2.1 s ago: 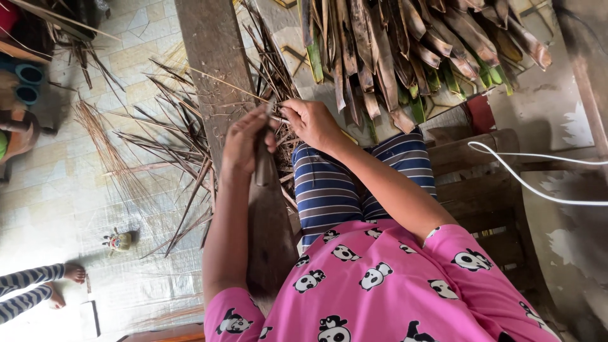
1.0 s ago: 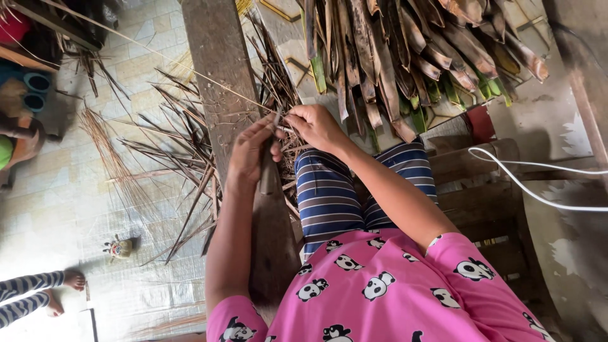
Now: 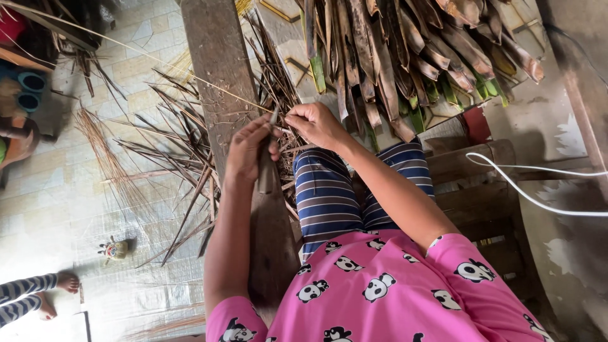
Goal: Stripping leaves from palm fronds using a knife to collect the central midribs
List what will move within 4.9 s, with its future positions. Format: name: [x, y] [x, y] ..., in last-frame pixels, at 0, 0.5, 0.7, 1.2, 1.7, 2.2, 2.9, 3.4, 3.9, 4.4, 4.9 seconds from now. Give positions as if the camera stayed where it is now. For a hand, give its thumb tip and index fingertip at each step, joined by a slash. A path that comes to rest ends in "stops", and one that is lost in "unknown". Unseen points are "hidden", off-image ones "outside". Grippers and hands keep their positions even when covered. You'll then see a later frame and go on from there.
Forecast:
small wooden-handled knife: [268, 150] [245, 148] [237, 146] [272, 150] [263, 148] [241, 145] [256, 147] [261, 150] [256, 150] [254, 148] [266, 154]
long thin palm midrib: [166, 64] [173, 81] [173, 77] [173, 84] [174, 89] [170, 90] [167, 77] [170, 85] [164, 77] [165, 83] [162, 78]
left hand: [267, 127]/[270, 119] [240, 120]/[244, 116] [223, 116]/[229, 106] [275, 124]/[278, 117] [263, 122]/[267, 119] [233, 118]/[237, 115] [257, 126]/[261, 117] [263, 127]/[266, 124] [255, 127]/[259, 125] [250, 125]/[253, 124] [269, 131]/[272, 121]

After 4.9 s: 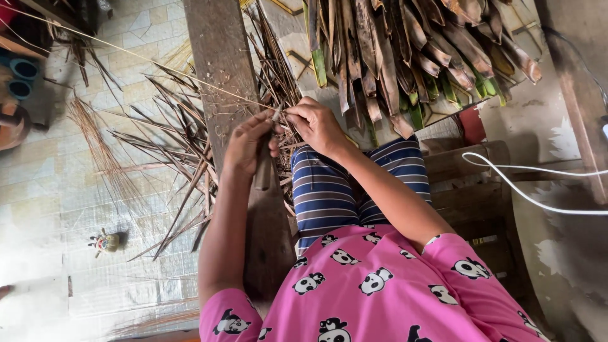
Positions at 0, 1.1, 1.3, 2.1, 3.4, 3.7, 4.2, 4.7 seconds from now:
small wooden-handled knife: [266, 147] [263, 143] [238, 138] [156, 117] [233, 99] [196, 87] [6, 228] [38, 309]
long thin palm midrib: [163, 66] [164, 77] [159, 74] [182, 39] [163, 55] [149, 75] [204, 108] [192, 53]
left hand: [269, 124]/[272, 114] [264, 121]/[267, 114] [234, 109]/[240, 106] [172, 122]/[146, 112] [255, 103]/[248, 78] [217, 92]/[217, 86] [24, 188]/[23, 193] outside
right hand: [290, 117]/[285, 115] [290, 115]/[284, 116] [289, 116]/[283, 117] [293, 106]/[289, 103] [290, 109]/[284, 107] [290, 108]/[284, 108] [289, 110]/[285, 110] [293, 102]/[289, 107]

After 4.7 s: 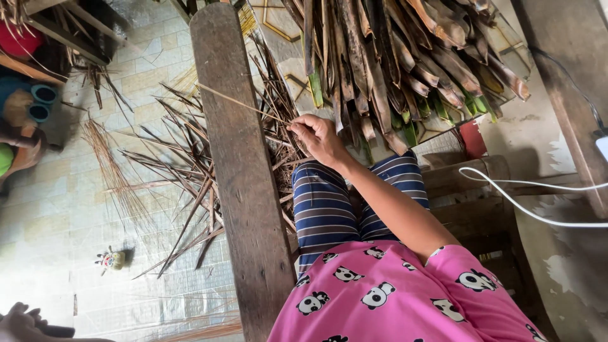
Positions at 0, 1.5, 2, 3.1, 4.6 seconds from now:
small wooden-handled knife: [43, 330] [245, 145] [234, 146] [253, 149] [253, 155]
long thin palm midrib: [198, 84] [270, 52] [308, 55] [415, 89] [407, 106]
left hand: [4, 267]/[8, 254] [255, 131]/[258, 130] [243, 134]/[246, 130] [243, 137]/[253, 131] [247, 133]/[247, 130]
right hand: [292, 126]/[288, 131] [263, 119]/[259, 118] [279, 137]/[277, 142] [283, 112]/[282, 115] [274, 124]/[277, 128]

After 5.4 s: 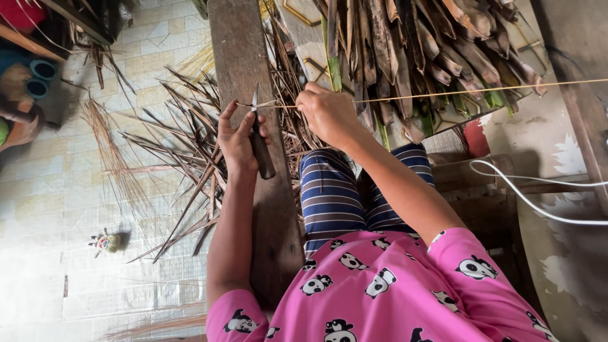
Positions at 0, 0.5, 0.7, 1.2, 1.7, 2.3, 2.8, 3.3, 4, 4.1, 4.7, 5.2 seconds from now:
small wooden-handled knife: [257, 134] [248, 137] [228, 137] [273, 140] [267, 135] [276, 140] [262, 137] [247, 133] [256, 137] [260, 136] [280, 140] [276, 141]
long thin palm midrib: [427, 95] [433, 82] [439, 82] [440, 102] [439, 121] [393, 109] [395, 109] [411, 109] [424, 111] [423, 111] [416, 106] [412, 105]
left hand: [251, 114]/[235, 103] [236, 115]/[234, 106] [217, 119]/[211, 110] [264, 117]/[227, 95] [261, 116]/[226, 98] [273, 117]/[276, 109] [257, 114]/[258, 108] [236, 114]/[229, 103] [244, 114]/[242, 103] [248, 114]/[248, 104] [276, 117]/[278, 107] [273, 116]/[276, 112]
right hand: [301, 105]/[303, 112] [305, 103]/[307, 109] [310, 98]/[311, 104] [296, 100]/[297, 103] [295, 95]/[295, 96] [288, 106]/[288, 106] [292, 105]/[291, 107] [297, 105]/[298, 106] [298, 97]/[297, 99] [295, 97]/[294, 98] [289, 103]/[289, 106] [288, 107]/[289, 109]

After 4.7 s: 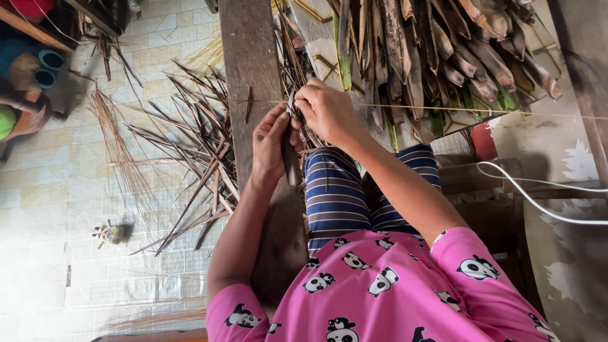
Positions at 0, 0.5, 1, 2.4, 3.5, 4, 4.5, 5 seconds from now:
small wooden-handled knife: [288, 138] [283, 139] [282, 139] [286, 143] [280, 144] [260, 136] [283, 144] [253, 132]
left hand: [284, 115]/[287, 104] [281, 114]/[284, 109] [277, 114]/[281, 109] [283, 115]/[287, 104] [274, 115]/[279, 113] [254, 112]/[254, 104] [281, 116]/[285, 111] [246, 112]/[249, 104]
right hand: [298, 101]/[298, 103] [297, 105]/[298, 107] [299, 104]/[300, 109] [304, 102]/[306, 107] [307, 106]/[308, 111] [309, 104]/[312, 107] [306, 105]/[309, 110] [311, 106]/[315, 109]

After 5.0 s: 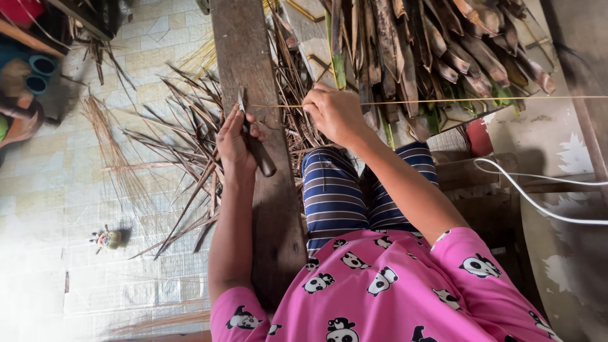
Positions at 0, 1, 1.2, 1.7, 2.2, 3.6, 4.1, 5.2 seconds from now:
small wooden-handled knife: [248, 134] [261, 141] [256, 140] [255, 141] [268, 143] [282, 148] [245, 138] [270, 144]
long thin palm midrib: [427, 101] [426, 102] [429, 108] [429, 111] [428, 111] [424, 119] [427, 120] [426, 129]
left hand: [241, 113]/[243, 106] [254, 113]/[257, 106] [250, 116]/[254, 110] [251, 115]/[252, 105] [260, 119]/[260, 112] [279, 119]/[285, 112] [238, 112]/[243, 107] [261, 114]/[267, 111]
right hand: [306, 106]/[309, 109] [304, 107]/[309, 110] [304, 110]/[309, 112] [306, 109]/[310, 110] [310, 109]/[314, 112] [302, 109]/[307, 116] stops

